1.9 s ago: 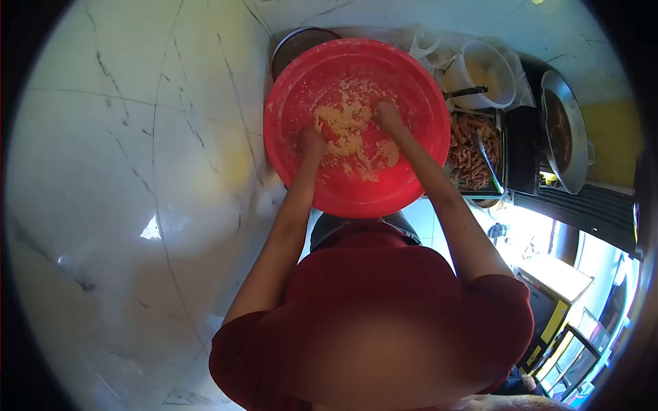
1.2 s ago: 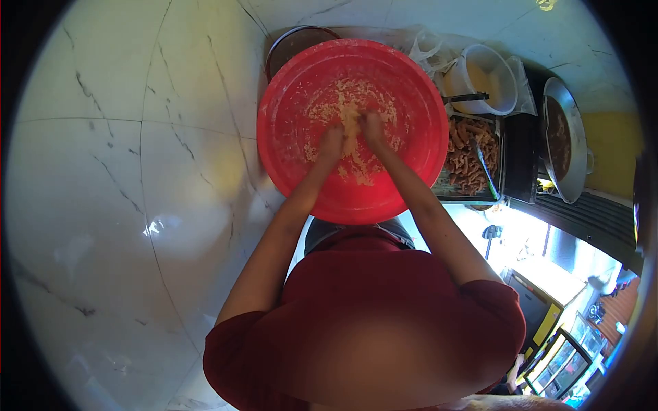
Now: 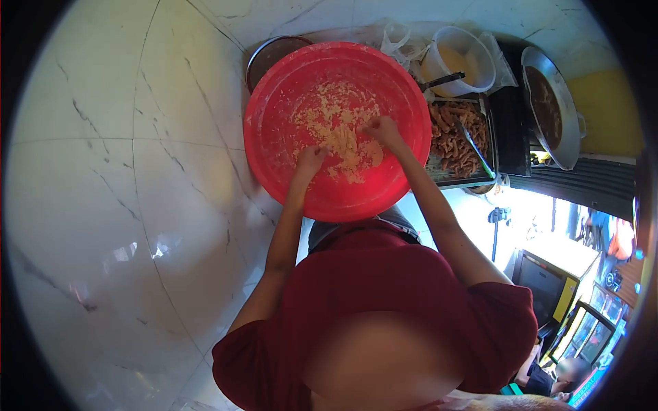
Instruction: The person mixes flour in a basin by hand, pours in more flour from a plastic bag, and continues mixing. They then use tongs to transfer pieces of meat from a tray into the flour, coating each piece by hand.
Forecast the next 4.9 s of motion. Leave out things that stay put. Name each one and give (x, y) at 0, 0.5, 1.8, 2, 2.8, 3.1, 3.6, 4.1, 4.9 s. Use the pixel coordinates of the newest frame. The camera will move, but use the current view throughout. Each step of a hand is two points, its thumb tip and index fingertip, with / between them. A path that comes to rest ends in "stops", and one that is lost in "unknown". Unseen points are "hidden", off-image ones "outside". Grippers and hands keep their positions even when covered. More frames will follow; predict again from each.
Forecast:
clear plastic bag of flour: (500, 64) (500, 64) (505, 58) (509, 55) (481, 13) (378, 28) (321, 71) (306, 97) (413, 110)
left hand: (330, 154)/(323, 148) (321, 150)/(319, 144) (479, 81)/(483, 74) (455, 65)/(461, 61) (378, 53)/(381, 51) (312, 67)/(334, 76) (283, 103)/(296, 99) (274, 125)/(266, 120) (374, 126)/(386, 133)
right hand: (367, 130)/(367, 125) (380, 148)/(375, 141) (512, 43)/(510, 42) (518, 37)/(516, 35) outside outside (385, 47)/(371, 40) (377, 101)/(374, 88) (473, 151)/(470, 147)

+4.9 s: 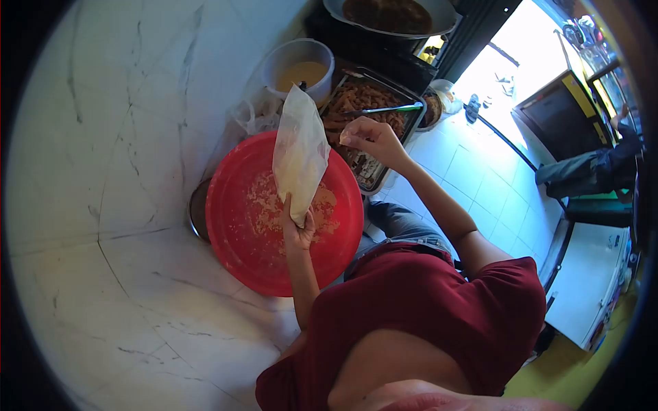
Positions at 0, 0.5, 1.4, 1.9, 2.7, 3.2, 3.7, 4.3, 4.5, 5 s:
clear plastic bag of flour: (299, 154) (371, 127) (395, 122) (384, 117) (233, 220) (232, 226) (219, 218) (248, 230) (255, 227) (274, 203)
left hand: (286, 198)/(299, 191) (364, 159)/(379, 157) (395, 138)/(409, 140) (367, 154)/(373, 151) (227, 262)/(216, 256) (226, 271)/(213, 264) (219, 263)/(204, 258) (250, 268)/(246, 265) (255, 265)/(255, 259) (271, 248)/(275, 243)
right hand: (347, 141)/(346, 138) (455, 70)/(452, 70) (438, 55)/(439, 53) (442, 68)/(430, 87) (261, 177)/(258, 177) (266, 189)/(267, 190) (246, 178)/(248, 174) (251, 193)/(257, 190) (254, 190)/(263, 190) (266, 176)/(276, 179)

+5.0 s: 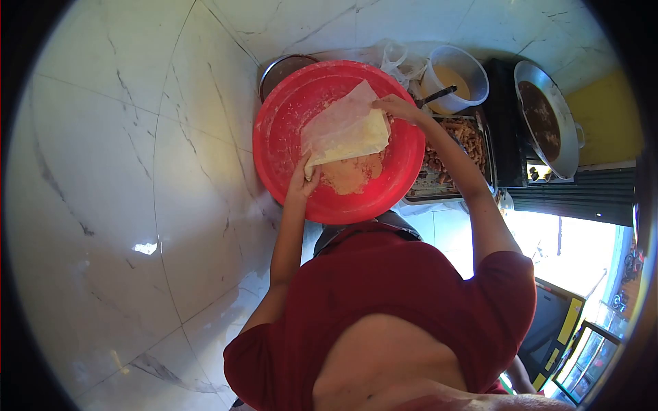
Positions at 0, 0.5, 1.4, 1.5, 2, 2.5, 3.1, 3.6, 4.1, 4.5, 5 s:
clear plastic bag of flour: (345, 127) (359, 113) (398, 93) (416, 84) (506, 39) (507, 58) (490, 69) stops
left hand: (308, 152)/(313, 151) (338, 154)/(342, 156) (328, 165)/(330, 159) (330, 162)/(332, 158) (374, 138)/(376, 134) (385, 127)/(388, 124) (343, 139)/(343, 133) (290, 175)/(286, 168) (299, 180)/(294, 171) stops
right hand: (371, 104)/(372, 115) (380, 82)/(378, 97) (412, 66)/(427, 75) (434, 50)/(448, 60) (525, 19)/(534, 26) (518, 34)/(521, 29) (438, 59)/(437, 57) (347, 149)/(355, 148) (340, 157)/(344, 150) (338, 162)/(336, 153) (336, 174)/(337, 169)

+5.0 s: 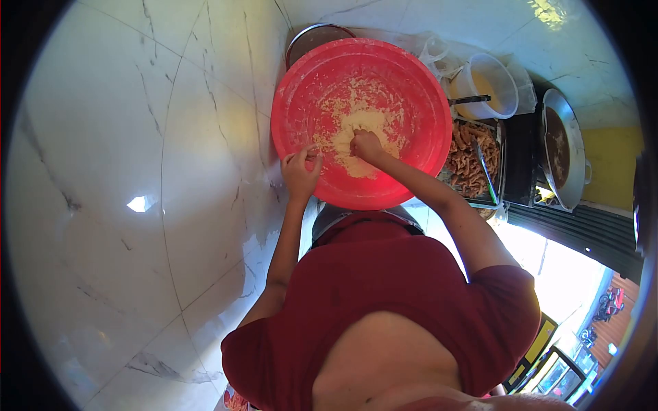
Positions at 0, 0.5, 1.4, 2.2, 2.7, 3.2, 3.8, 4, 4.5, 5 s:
right hand: (352, 156)/(354, 150) (353, 147)/(351, 140) (351, 143)/(354, 138) (356, 134)/(360, 132) (356, 131)/(364, 122) (366, 113)/(370, 109) (370, 134)/(382, 126) (382, 129)/(388, 122) (384, 130)/(394, 121) (382, 118)/(390, 115)

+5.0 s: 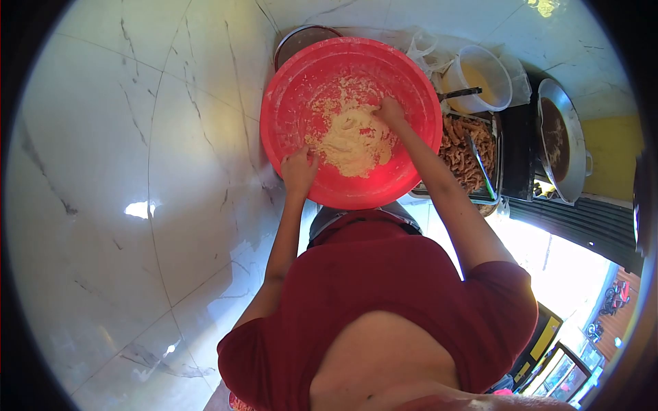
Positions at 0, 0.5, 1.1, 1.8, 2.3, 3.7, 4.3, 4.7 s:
flour-coated piece of meat: hidden hidden hidden hidden hidden (366, 127) (380, 124) (366, 127)
left hand: (316, 155)/(311, 147) (317, 155)/(313, 148) (319, 156)/(314, 148) (317, 155)/(313, 147) (318, 155)/(314, 148) (369, 134)/(368, 138) (373, 123)/(376, 131) (358, 122)/(365, 131)
right hand: (373, 116)/(381, 112) (354, 164)/(354, 160) (354, 168)/(355, 156) (362, 136)/(367, 131) (359, 148)/(362, 139) (370, 125)/(364, 126) (387, 123)/(381, 122) (373, 126)/(367, 124)

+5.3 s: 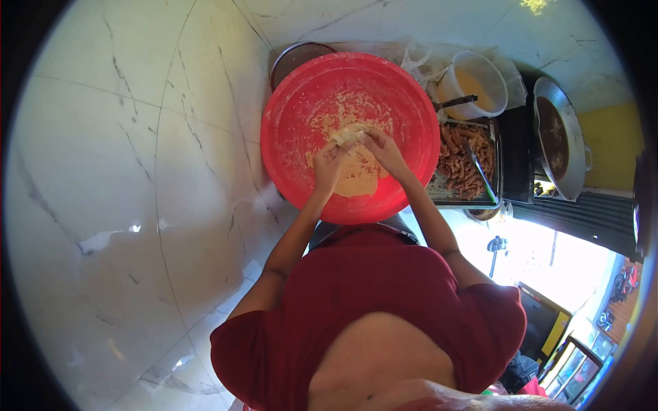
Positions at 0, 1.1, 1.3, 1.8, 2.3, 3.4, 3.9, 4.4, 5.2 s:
flour-coated piece of meat: (350, 136) (348, 146) (348, 147) (348, 145) (335, 155) (336, 173) (349, 156) (354, 157) (353, 150)
left hand: (349, 142)/(352, 138) (344, 135)/(348, 132) (345, 136)/(348, 132) (342, 139)/(348, 132) (335, 148)/(333, 133) (306, 168)/(303, 159) (344, 165)/(348, 167) (356, 166)/(356, 160) (346, 157)/(348, 158)
right hand: (362, 140)/(357, 140) (351, 161)/(351, 160) (352, 163)/(353, 161) (360, 159)/(352, 156) (347, 165)/(344, 167) (341, 180)/(344, 174) (354, 159)/(348, 159) (358, 157)/(353, 154) (359, 152)/(353, 150)

